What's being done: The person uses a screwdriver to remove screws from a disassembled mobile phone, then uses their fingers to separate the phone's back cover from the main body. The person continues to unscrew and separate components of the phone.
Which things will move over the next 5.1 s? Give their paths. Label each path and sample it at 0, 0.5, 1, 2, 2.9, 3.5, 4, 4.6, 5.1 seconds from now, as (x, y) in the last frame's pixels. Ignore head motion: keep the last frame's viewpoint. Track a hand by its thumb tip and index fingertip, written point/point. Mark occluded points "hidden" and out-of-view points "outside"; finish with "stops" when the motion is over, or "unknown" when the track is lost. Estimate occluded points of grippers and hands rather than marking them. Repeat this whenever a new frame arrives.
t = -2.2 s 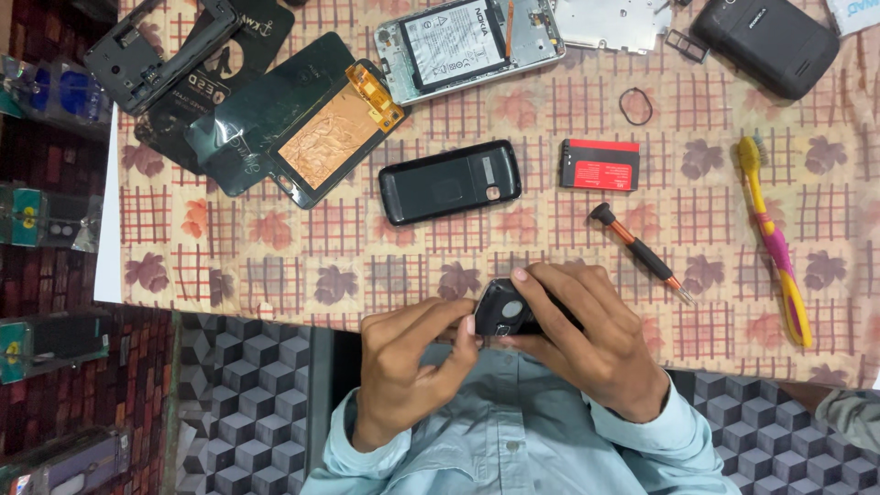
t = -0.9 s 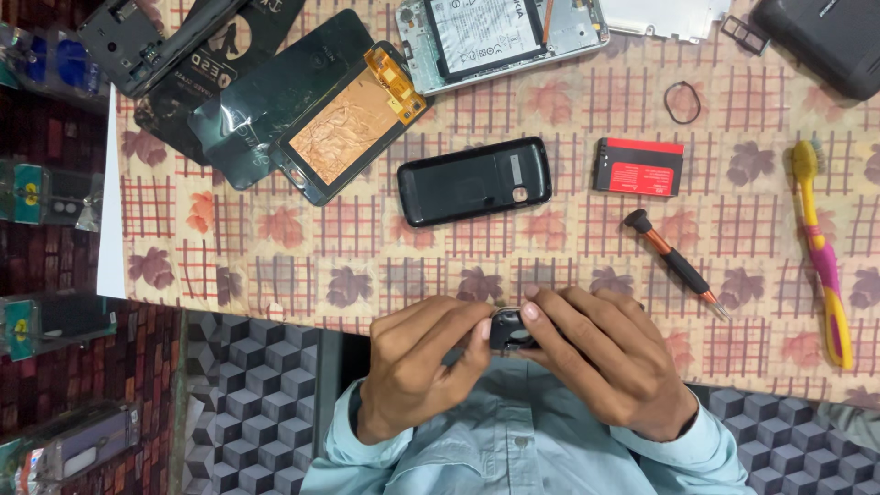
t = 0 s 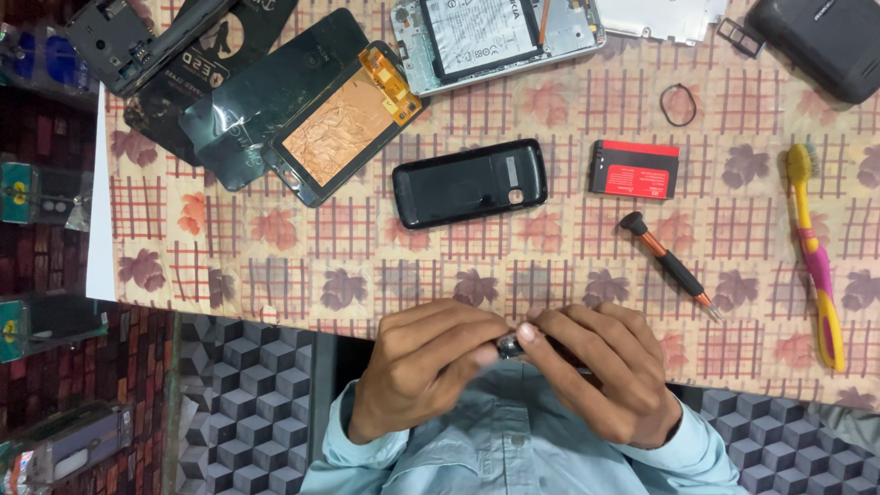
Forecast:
small black phone body with exposed green circuit board: (536, 345) (538, 345) (542, 349) (536, 346) (537, 338) (544, 339) (561, 327) (553, 319) (556, 301)
left hand: (506, 349)/(502, 324) (496, 352)/(499, 323) (514, 371)/(502, 337) (505, 358)/(498, 311) (503, 338)/(495, 291) (486, 313)/(496, 275) (487, 339)/(498, 280) (509, 335)/(495, 269) (520, 319)/(501, 250)
right hand: (533, 341)/(527, 322) (557, 357)/(578, 303) (584, 344)/(591, 312) (579, 343)/(577, 315) (562, 340)/(570, 302) (577, 330)/(574, 296) (599, 317)/(583, 281) (587, 324)/(567, 287) (542, 352)/(563, 278)

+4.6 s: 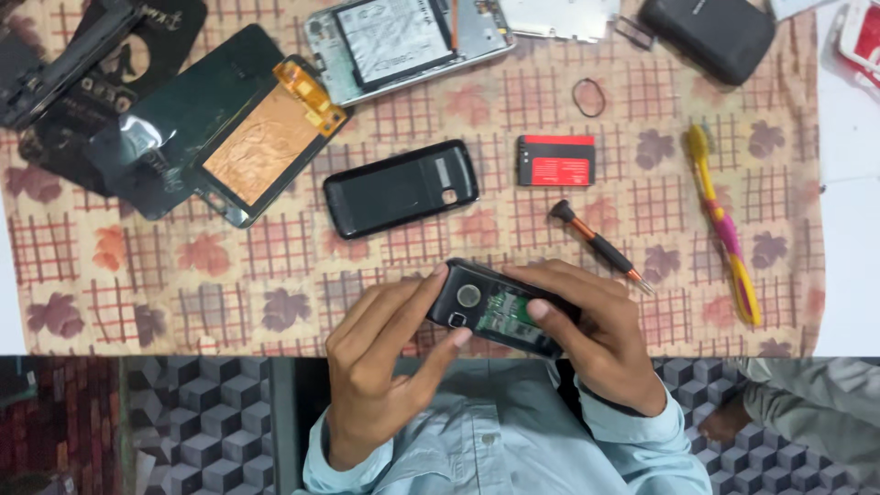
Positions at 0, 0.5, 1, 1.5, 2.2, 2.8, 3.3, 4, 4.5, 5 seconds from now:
small black phone body with exposed green circuit board: (502, 309) (503, 291) (493, 296) (507, 292) (496, 296) (499, 298) (489, 292) stops
glossy black phone back cover: (401, 188) (401, 188) (401, 188) (401, 188) (401, 188) (401, 188) (401, 188) (401, 188) (401, 192) (419, 206)
orange and black screwdriver: (600, 243) (600, 243) (600, 243) (600, 243) (600, 243) (607, 254) (631, 239) (660, 222) (650, 218) (648, 219)
left hand: (461, 330)/(440, 265) (472, 313)/(445, 247) (456, 319)/(480, 280) (436, 312)/(462, 276) (462, 340)/(458, 303) (463, 337)/(456, 279) outside (398, 268)/(348, 210) (360, 253)/(304, 168) (346, 257)/(344, 204)
right hand: (534, 310)/(512, 277) (496, 342)/(507, 268) (515, 319)/(517, 284) (571, 306)/(564, 280) (571, 312)/(559, 293) (601, 285)/(620, 250) (633, 253)/(646, 202) (658, 251)/(672, 192) (646, 250)/(648, 192) (647, 250)/(645, 210)

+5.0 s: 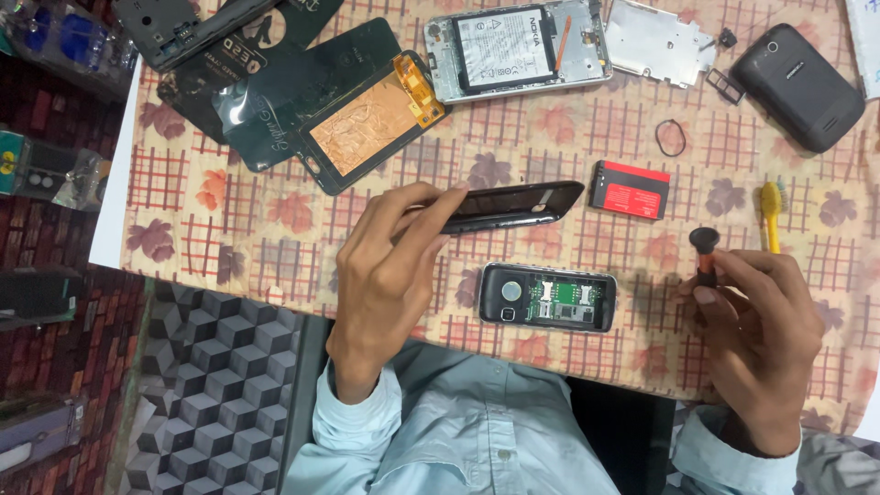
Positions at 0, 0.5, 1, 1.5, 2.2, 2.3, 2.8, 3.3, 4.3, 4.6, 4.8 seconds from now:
glossy black phone back cover: (506, 208) (495, 167) (480, 151) (475, 159) (498, 170) (498, 170) (477, 182) (456, 182) (470, 195) stops
orange and black screwdriver: (705, 267) (700, 266) (705, 267) (753, 285) (767, 314) (757, 289) (565, 192) (544, 190) (565, 193) (679, 277) (764, 322)
left hand: (432, 239)/(454, 186) (420, 221)/(449, 182) (413, 225)/(449, 176) (448, 225)/(431, 175) (536, 339)/(530, 269) (525, 300)/(511, 246) (443, 256)/(446, 229) (421, 269)/(433, 236) (455, 284)/(448, 260) (541, 359)/(547, 284) (550, 353)/(556, 281)
right hand: (707, 291)/(713, 252) (701, 291)/(708, 259) (703, 293)/(713, 257) (714, 305)/(799, 254) (727, 314)/(835, 293) (704, 305)/(761, 268) (542, 202)/(549, 188) (563, 186)/(540, 176) (540, 212)/(530, 190) (670, 292)/(668, 269) (748, 313)/(770, 294)

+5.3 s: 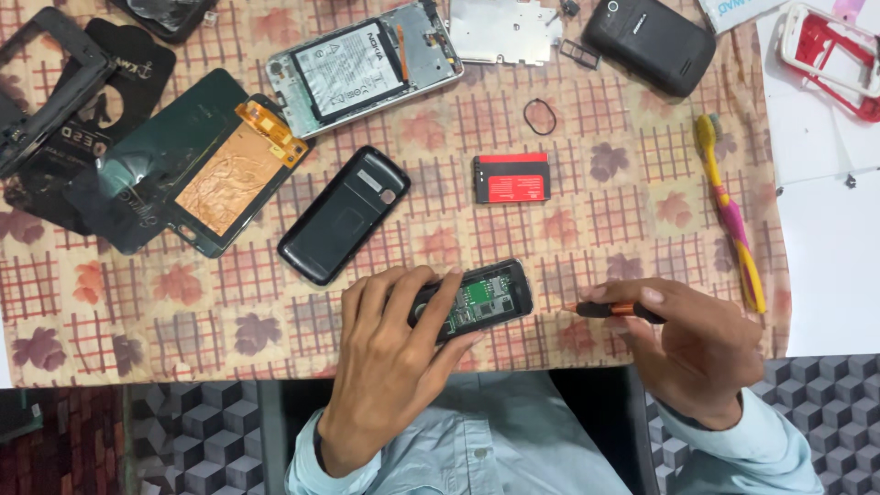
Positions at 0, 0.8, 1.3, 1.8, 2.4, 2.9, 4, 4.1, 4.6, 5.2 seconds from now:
small black phone body with exposed green circuit board: (470, 301) (469, 300) (467, 299) (469, 301) (463, 303) (474, 320) (470, 317) (470, 317) (472, 312) (491, 310)
orange and black screwdriver: (615, 309) (590, 319) (584, 322) (576, 316) (658, 336) (681, 384) (659, 373) (658, 372) (659, 363) (672, 366)
left hand: (471, 340)/(453, 275) (476, 334)/(453, 269) (475, 334)/(453, 271) (473, 335)/(452, 270) (466, 337)/(458, 273) (453, 333)/(482, 292) (471, 341)/(480, 283) (470, 340)/(479, 283) (474, 339)/(482, 278) (503, 340)/(495, 274)
right hand: (617, 311)/(650, 278) (567, 327)/(633, 304) (571, 315)/(618, 311) (562, 316)/(609, 309) (716, 352)/(633, 335) (741, 391)/(635, 338) (691, 391)/(639, 361) (694, 387)/(635, 357) (709, 381)/(610, 348) (706, 360)/(646, 333)

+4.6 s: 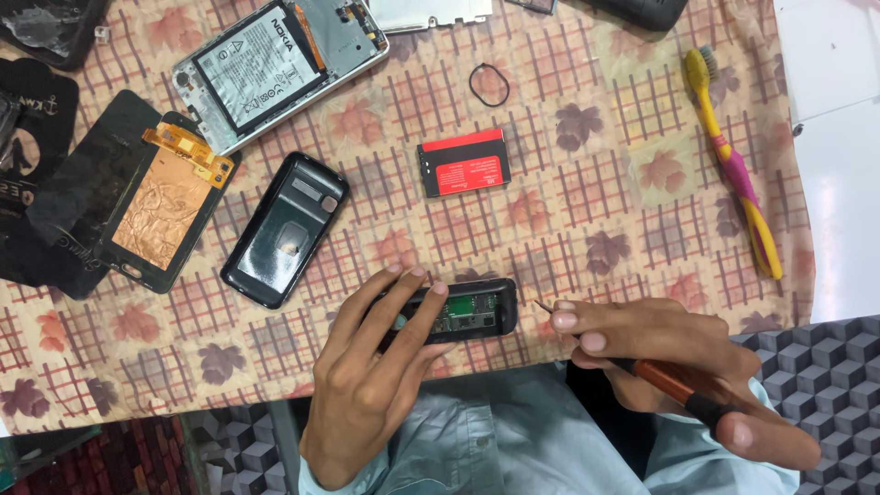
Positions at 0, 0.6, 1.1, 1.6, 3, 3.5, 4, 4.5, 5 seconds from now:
small black phone body with exposed green circuit board: (448, 311) (466, 306) (457, 295) (497, 310) (506, 299) (497, 305) (475, 310) (455, 303) (460, 301)
orange and black screwdriver: (649, 373) (668, 372) (708, 353) (700, 357) (721, 384) (745, 385) (769, 375) (674, 310) (609, 261)
left hand: (443, 350)/(439, 288) (473, 350)/(455, 280) (415, 349)/(387, 284) (479, 388)/(448, 309) (483, 368)/(455, 304) (468, 365)/(415, 317) (451, 369)/(404, 334) (436, 371)/(420, 291) (457, 344)/(459, 274)
right hand: (706, 399)/(596, 351) (707, 369)/(640, 329) (678, 355)/(679, 316) (654, 343)/(669, 327) (680, 380)/(671, 356) (705, 370)/(721, 348) (720, 357)/(808, 366) (637, 295)/(800, 321) (613, 263)/(675, 226)

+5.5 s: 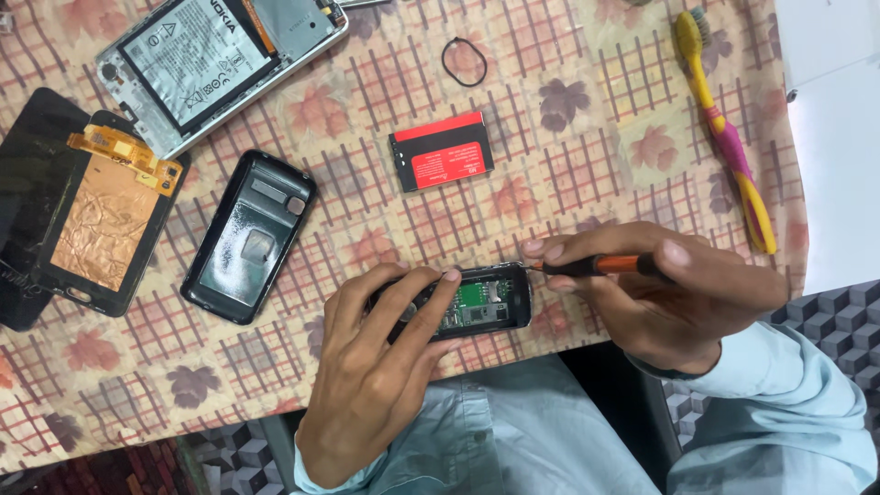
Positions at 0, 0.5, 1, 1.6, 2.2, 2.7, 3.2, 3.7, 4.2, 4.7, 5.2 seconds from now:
orange and black screwdriver: (602, 264) (548, 284) (543, 272) (577, 257) (564, 253) (598, 246) (620, 360) (609, 369) (640, 390) (628, 381) (702, 315)
right hand: (599, 258)/(666, 229) (539, 295)/(543, 281) (548, 281)/(538, 263) (575, 263)/(590, 238) (545, 295)/(584, 222) (608, 253)/(634, 212) (668, 389)/(595, 343) (657, 411)/(581, 354) (727, 443)/(703, 432) (676, 425)/(661, 417) (653, 302)/(671, 281)

